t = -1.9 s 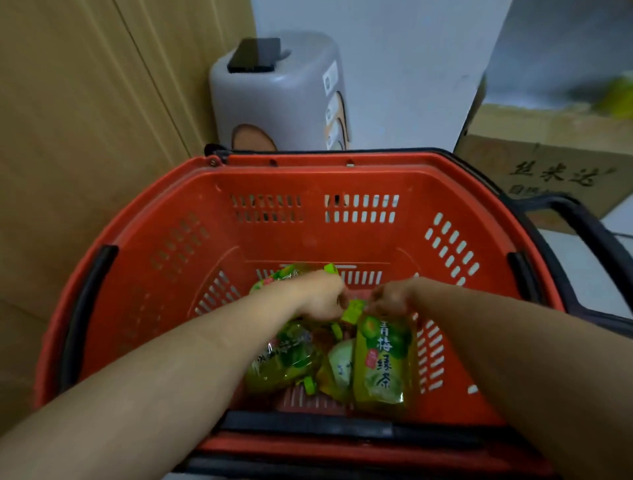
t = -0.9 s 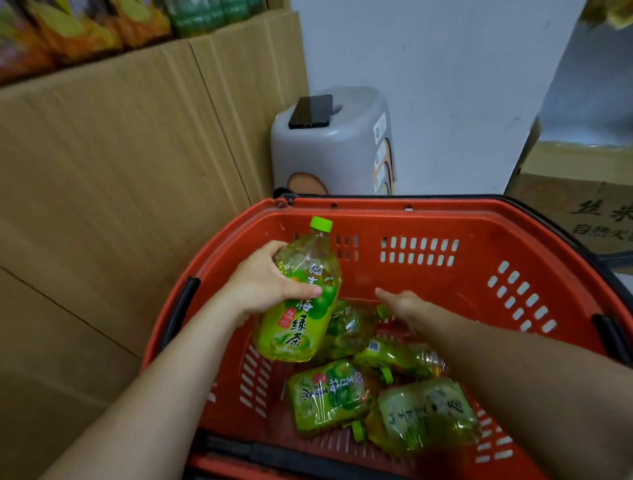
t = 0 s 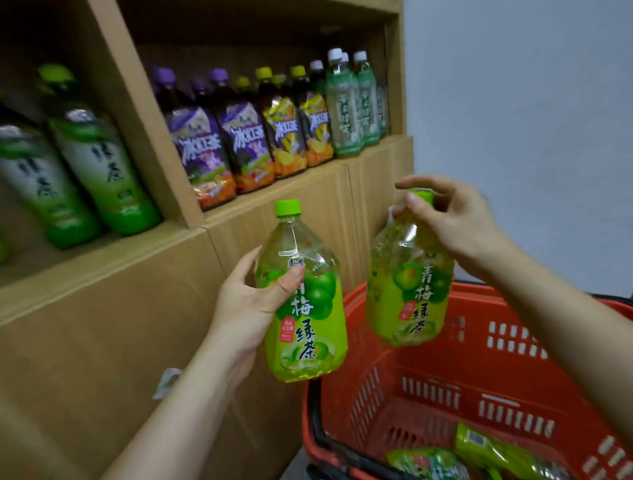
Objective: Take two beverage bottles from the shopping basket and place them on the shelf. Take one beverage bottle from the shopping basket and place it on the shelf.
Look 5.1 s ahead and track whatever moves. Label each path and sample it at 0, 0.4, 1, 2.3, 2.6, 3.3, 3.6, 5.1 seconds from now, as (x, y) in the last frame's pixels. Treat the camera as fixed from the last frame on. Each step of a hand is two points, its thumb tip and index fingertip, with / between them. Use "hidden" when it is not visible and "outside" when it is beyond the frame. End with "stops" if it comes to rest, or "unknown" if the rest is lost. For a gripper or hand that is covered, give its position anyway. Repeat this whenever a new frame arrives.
large green plum tea bottle: (301, 299) outside outside outside outside outside outside hidden
large green plum tea bottle: (410, 275) outside outside outside outside outside stops
left hand: (304, 275)/(285, 246) outside outside outside outside outside outside (462, 373)/(471, 380)
right hand: (402, 196)/(394, 189) (90, 70)/(59, 63) outside outside outside outside outside (472, 396)/(469, 385)

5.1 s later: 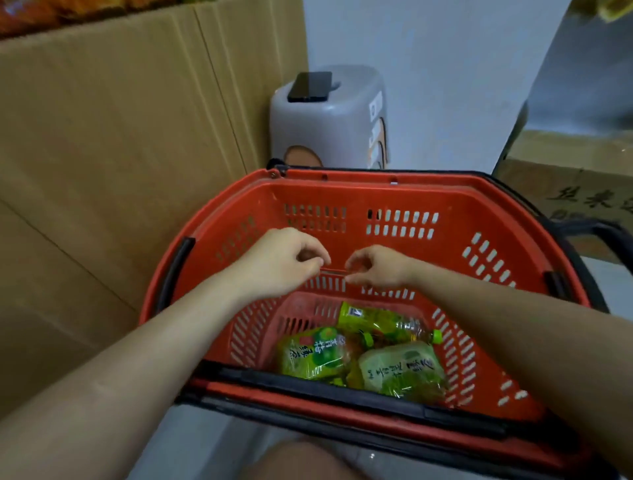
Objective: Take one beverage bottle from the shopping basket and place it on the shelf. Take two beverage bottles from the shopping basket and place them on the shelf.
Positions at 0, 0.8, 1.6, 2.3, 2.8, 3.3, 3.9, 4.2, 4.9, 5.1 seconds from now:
slim green plum tea bottle: (386, 324) (323, 261) outside hidden hidden hidden hidden hidden hidden hidden
large green plum tea bottle: (316, 353) (316, 353) (316, 353) (316, 353) (316, 353) (316, 353) (316, 353) (316, 353) (286, 338) (295, 295)
left hand: (322, 259)/(332, 264) (322, 293)/(311, 243) (146, 162)/(150, 141) outside outside outside (216, 203)/(230, 210) (307, 283)/(317, 282) (285, 309)/(288, 288) (297, 315)/(282, 253)
right hand: (343, 278)/(343, 270) (344, 280)/(332, 250) (84, 79)/(95, 36) outside outside outside (281, 234)/(277, 232) (335, 305)/(335, 300) (292, 299)/(307, 303) (281, 257)/(290, 255)

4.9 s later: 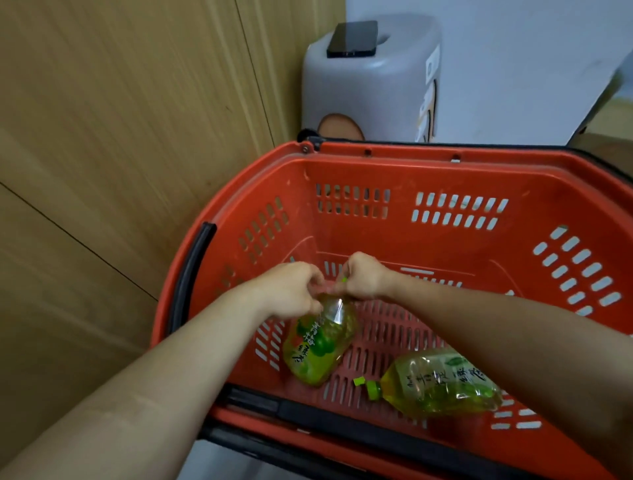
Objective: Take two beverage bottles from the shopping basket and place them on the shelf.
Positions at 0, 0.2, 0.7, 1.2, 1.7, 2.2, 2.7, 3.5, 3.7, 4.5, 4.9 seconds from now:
large green plum tea bottle: (319, 337) (332, 293) (316, 265) (326, 273) (288, 192) hidden hidden hidden hidden hidden hidden
large green grape tea bottle: (438, 383) (438, 383) (438, 383) (425, 398) (410, 255) hidden hidden hidden hidden hidden hidden
left hand: (322, 309)/(324, 283) (339, 320)/(318, 243) (340, 268)/(322, 225) (352, 273)/(331, 227) (311, 192)/(279, 159) unknown
right hand: (326, 294)/(344, 300) (320, 250)/(330, 248) (374, 267)/(365, 265) (447, 419)/(386, 362) (362, 254)/(381, 175) unknown

